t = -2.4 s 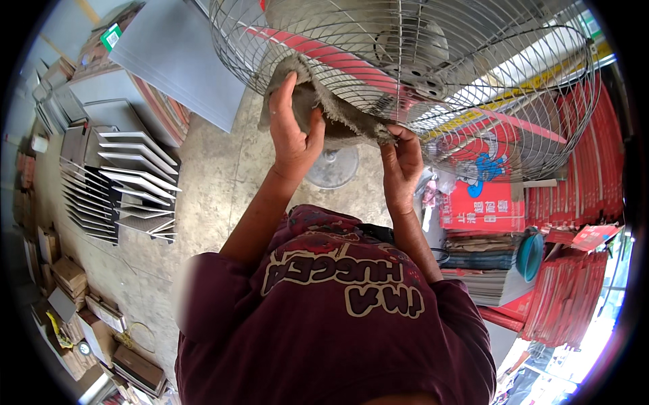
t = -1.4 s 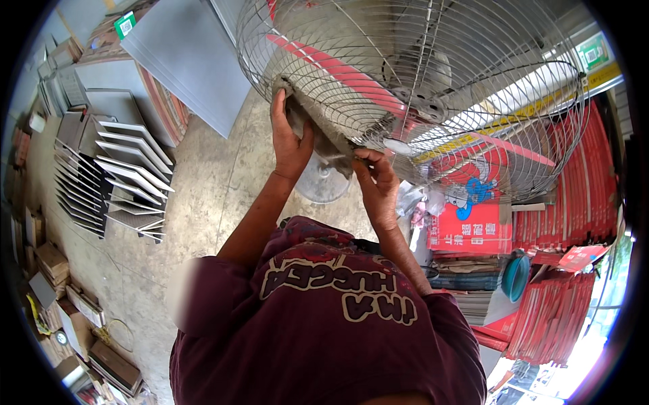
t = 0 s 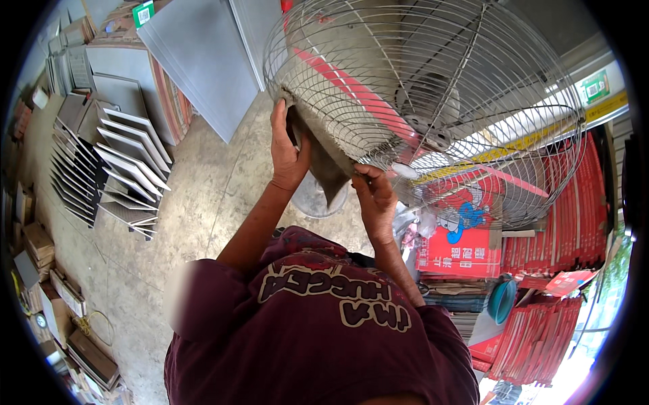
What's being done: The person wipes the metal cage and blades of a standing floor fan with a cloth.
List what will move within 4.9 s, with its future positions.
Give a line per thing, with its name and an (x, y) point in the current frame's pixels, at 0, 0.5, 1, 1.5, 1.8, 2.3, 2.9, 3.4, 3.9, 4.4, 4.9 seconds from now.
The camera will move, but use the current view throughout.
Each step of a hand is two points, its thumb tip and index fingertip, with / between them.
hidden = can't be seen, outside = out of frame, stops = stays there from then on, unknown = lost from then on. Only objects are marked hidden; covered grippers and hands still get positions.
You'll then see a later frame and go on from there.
gray cleaning cloth: (322, 150) (315, 140) (299, 77) (306, 124) (330, 143) (350, 159) (371, 170) (372, 175) (385, 181) (374, 185) (383, 186)
left hand: (306, 128)/(282, 99) (299, 117)/(276, 88) (291, 59)/(272, 27) (291, 111)/(267, 86) (317, 129)/(291, 102) (329, 153)/(314, 122) (361, 169)/(359, 142) (356, 171)/(358, 143) (351, 170)/(367, 147) (360, 176)/(371, 159) (359, 178)/(359, 170)
right hand: (354, 179)/(357, 167) (343, 174)/(347, 161) (340, 137)/(342, 121) (333, 156)/(335, 144) (357, 168)/(360, 157) (388, 184)/(391, 175) (382, 200)/(378, 190) (378, 207)/(374, 199) (418, 191)/(417, 179) (383, 202)/(379, 189) (400, 200)/(414, 181)

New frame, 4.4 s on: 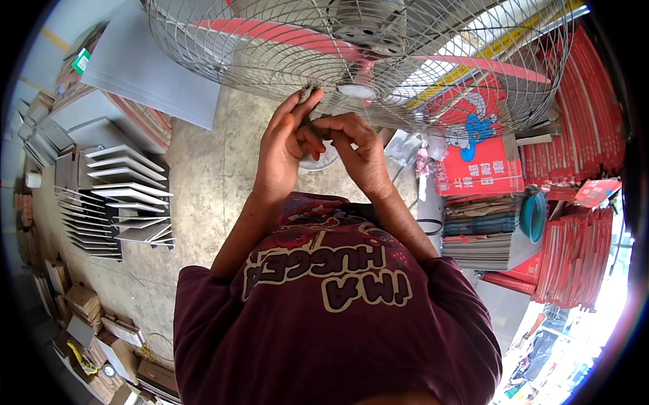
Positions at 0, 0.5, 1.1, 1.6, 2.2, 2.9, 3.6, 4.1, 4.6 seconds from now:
gray cleaning cloth: (311, 119) (325, 118) (312, 139) (301, 72) (241, 46) (197, 70) (266, 94) (294, 96) (310, 91)
left hand: (284, 116)/(299, 92) (279, 119)/(280, 110) (264, 133)/(266, 122) (246, 79)/(240, 58) (201, 50)/(172, 30) (190, 67)/(155, 58) (253, 84)/(231, 81) (275, 87)/(265, 80) (288, 84)/(278, 75)
right hand: (335, 134)/(321, 121) (363, 126)/(372, 100) (357, 122)/(344, 125) (354, 82)/(338, 68) (282, 58)/(276, 34) (217, 85)/(216, 69) (286, 105)/(286, 100) (316, 106)/(314, 101) (343, 102)/(336, 94)

